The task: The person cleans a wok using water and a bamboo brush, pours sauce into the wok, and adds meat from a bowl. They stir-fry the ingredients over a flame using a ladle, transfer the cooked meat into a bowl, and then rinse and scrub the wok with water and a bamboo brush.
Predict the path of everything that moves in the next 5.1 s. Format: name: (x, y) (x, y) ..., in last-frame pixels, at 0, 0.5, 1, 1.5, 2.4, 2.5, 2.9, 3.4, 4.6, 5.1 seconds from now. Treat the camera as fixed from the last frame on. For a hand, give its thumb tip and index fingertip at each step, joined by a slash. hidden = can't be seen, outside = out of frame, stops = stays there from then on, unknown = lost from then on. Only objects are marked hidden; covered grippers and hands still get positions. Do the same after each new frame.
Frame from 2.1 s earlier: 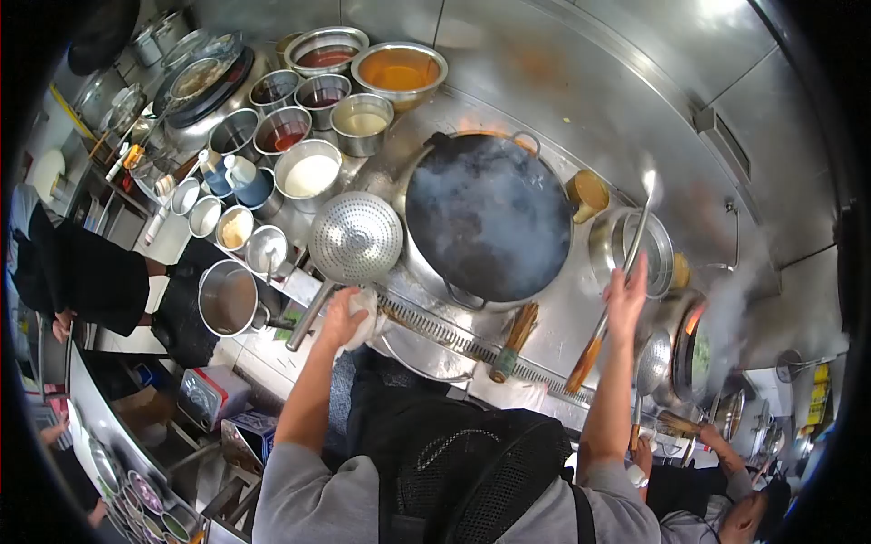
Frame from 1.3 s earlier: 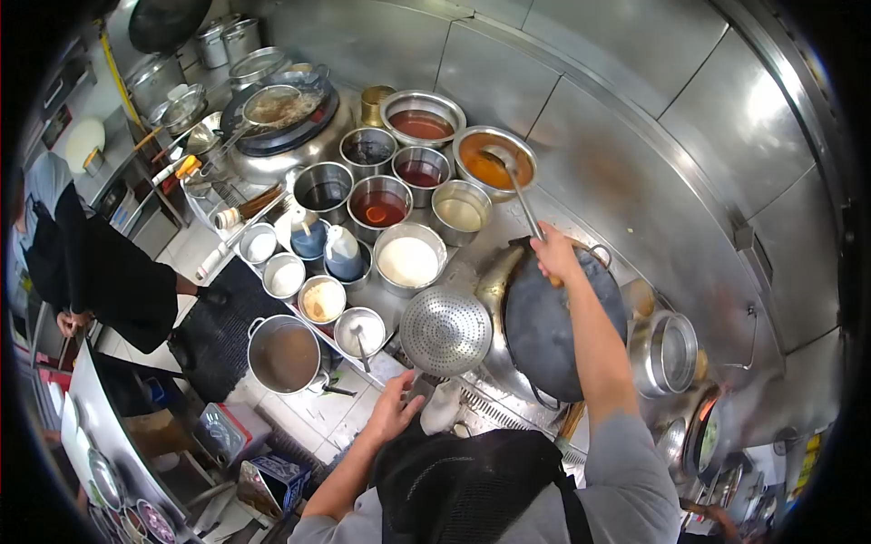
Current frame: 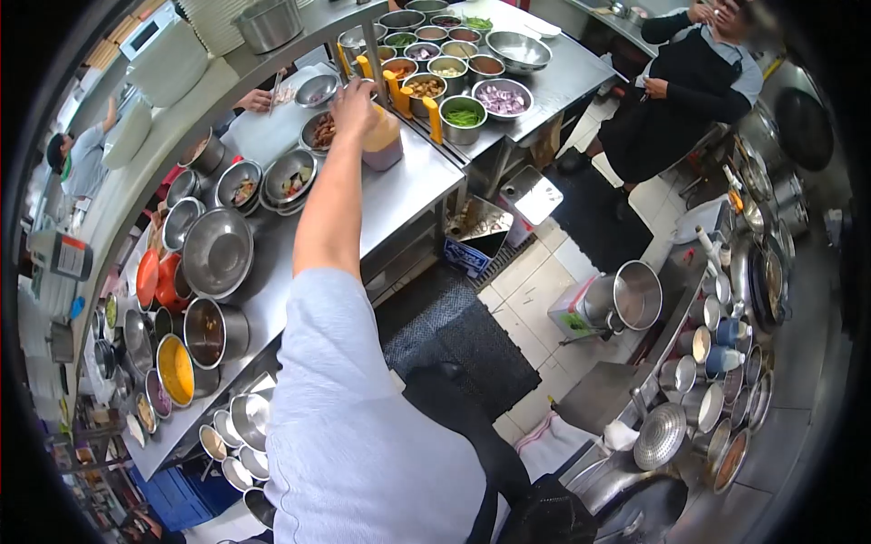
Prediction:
long steel ladle with wooden handle: (619, 533) (607, 541) outside outside outside outside outside outside hidden hidden
plastic sauce jug with orange spout: (381, 139) (389, 149) (514, 267) (659, 488) (667, 490) (668, 489) (666, 503) (667, 443) (298, 214) (298, 214)
left hand: (366, 107)/(375, 88) (373, 137)/(367, 123) (523, 257)/(521, 244) (680, 505)/(684, 482) (674, 518)/(684, 500) (674, 519)/(684, 501) (683, 522)/(687, 503) (692, 442)/(687, 434) (341, 143)/(331, 147) (329, 132)/(325, 148)
right hand: (597, 488)/(603, 489) (589, 502)/(589, 505) outside outside outside outside outside outside (625, 466)/(626, 468) (629, 486)/(627, 487)

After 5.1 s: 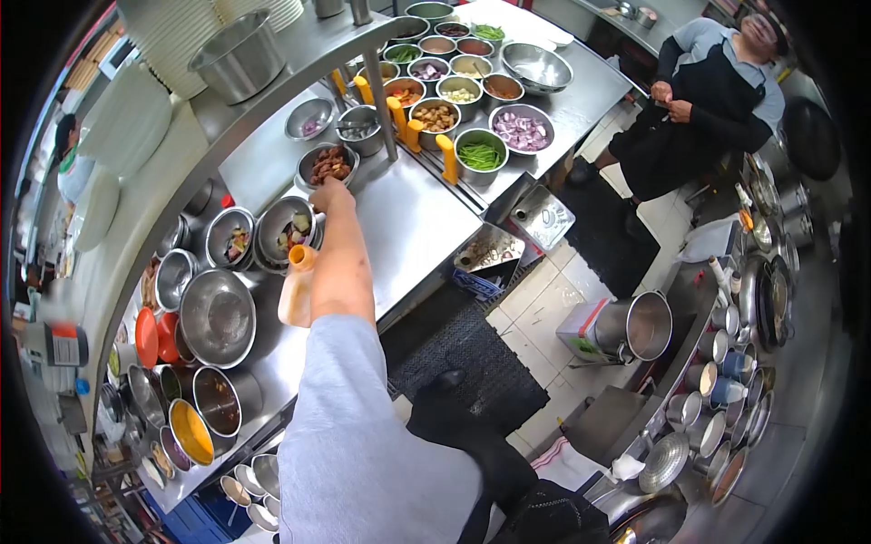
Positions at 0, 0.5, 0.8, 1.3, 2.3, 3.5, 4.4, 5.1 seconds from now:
small steel meat bowl: (327, 166) (390, 157) (631, 380) outside (696, 481) (443, 230) hidden hidden
left hand: (327, 174)/(324, 191) (384, 184)/(385, 187) (598, 370)/(600, 366) (652, 521)/(657, 519) (676, 449)/(679, 439) (553, 338)/(550, 337) (599, 543)/outside (609, 532)/(620, 543)
right hand: (633, 519)/(631, 518) outside outside outside outside outside outside outside

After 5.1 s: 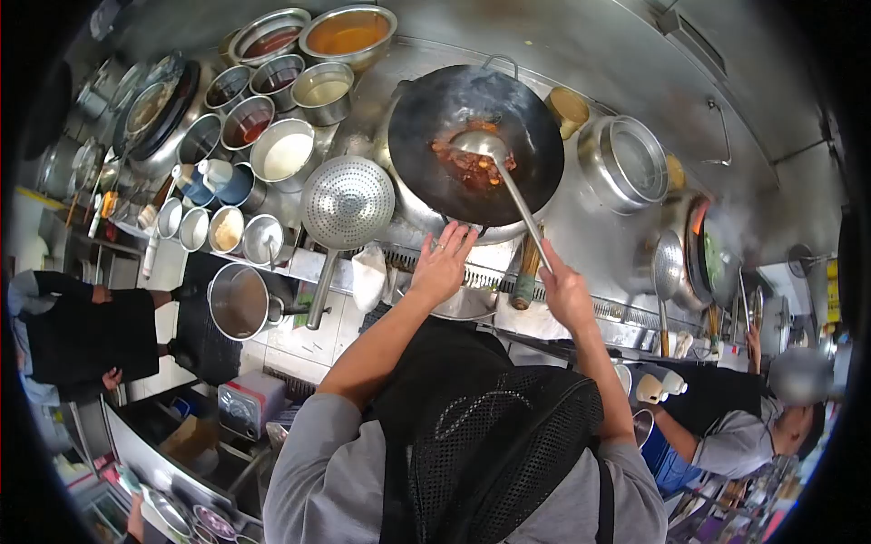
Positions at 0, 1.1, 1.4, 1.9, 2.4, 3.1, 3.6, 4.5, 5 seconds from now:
long steel ladle with wooden handle: (516, 194) (527, 182) (512, 205) (517, 201) (515, 203) (486, 184) (543, 242) (500, 223) (506, 204)
left hand: (458, 266)/(472, 231) (446, 264)/(462, 231) (445, 264)/(462, 232) (446, 268)/(464, 233) (447, 270)/(463, 233) (442, 268)/(463, 232) stops
right hand: (540, 273)/(546, 239) (541, 257)/(551, 234) (524, 264)/(530, 238) (532, 265)/(539, 242) (531, 271)/(537, 246) (515, 238)/(517, 215) (587, 309)/(587, 282) (534, 291)/(537, 267) (531, 272)/(535, 250)

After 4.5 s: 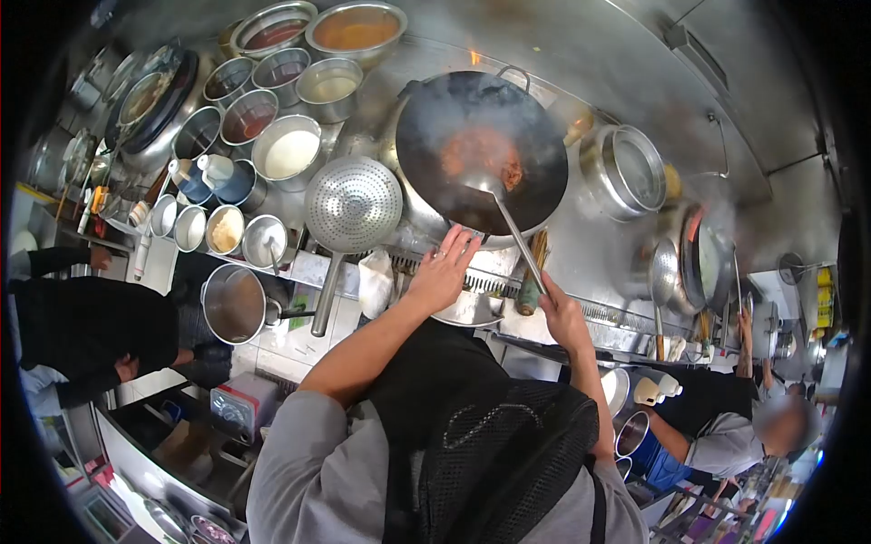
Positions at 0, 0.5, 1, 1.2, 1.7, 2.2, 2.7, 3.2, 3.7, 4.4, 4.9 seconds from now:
long steel ladle with wooden handle: (514, 231) (521, 213) (521, 195) (510, 216) (525, 213) (529, 198) (529, 229) (514, 202) (509, 198) (497, 209) (506, 201)
right hand: (546, 299)/(549, 275) (544, 280)/(547, 259) (539, 268)/(547, 247) (530, 276)/(535, 254) (546, 280)/(552, 258) (547, 274)/(554, 250) (549, 298)/(555, 277) (535, 263)/(540, 242) (535, 265)/(537, 245) (522, 271)/(527, 252) (528, 258)/(532, 235)

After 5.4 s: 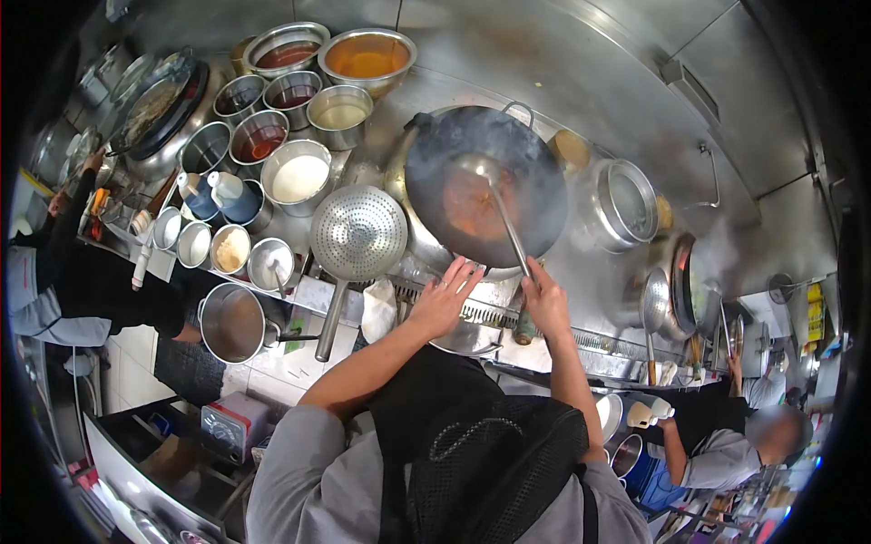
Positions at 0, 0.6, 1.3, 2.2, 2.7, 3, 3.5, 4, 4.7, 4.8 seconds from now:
long steel ladle with wooden handle: (505, 218) (516, 225) (522, 256) (505, 225) (515, 241) (529, 245) (505, 261) (515, 254) (518, 218) (513, 227)
right hand: (527, 281)/(530, 263) (528, 271)/(536, 253) (564, 311)/(565, 289) (518, 276)/(519, 263) (539, 317)/(544, 295) (554, 318)/(558, 298) (538, 327)/(540, 309) (538, 311)/(542, 293) (534, 276)/(538, 260) (534, 279)/(538, 263)

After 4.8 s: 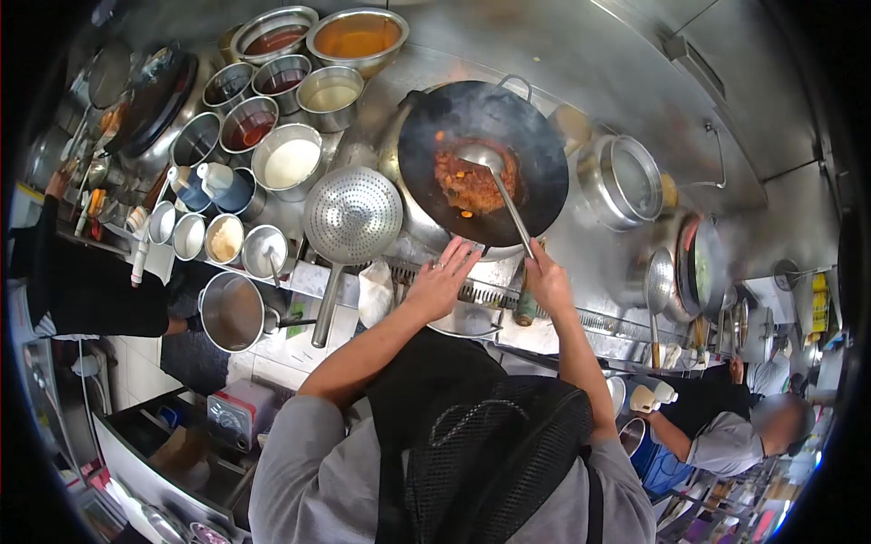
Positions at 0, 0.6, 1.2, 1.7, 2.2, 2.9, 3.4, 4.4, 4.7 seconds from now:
long steel ladle with wooden handle: (510, 205) (514, 184) (531, 191) (567, 235) (554, 212) (497, 200) (512, 231) (545, 240) (549, 281)
white cloth: (374, 292) (374, 292) (374, 292) (391, 284) (382, 285) (472, 254) (459, 250) (447, 245) (479, 279)
black two-handled wok: (483, 163) (483, 163) (483, 163) (483, 163) (483, 163) (481, 166) (483, 166) (482, 170) (494, 196)
left hand: (452, 284)/(476, 252) (452, 286)/(477, 253) (453, 285)/(478, 253) (396, 281)/(387, 251) (390, 286)/(372, 260) (478, 234)/(478, 236) (455, 229)/(451, 231) (467, 253)/(467, 244) (487, 263)/(490, 262)
right hand: (533, 260)/(537, 242) (533, 247)/(538, 225) (540, 236)/(549, 222) (618, 298)/(616, 272) (552, 273)/(557, 261) (530, 259)/(531, 248) (546, 304)/(549, 284) (568, 322)/(570, 302) (593, 334)/(589, 310)

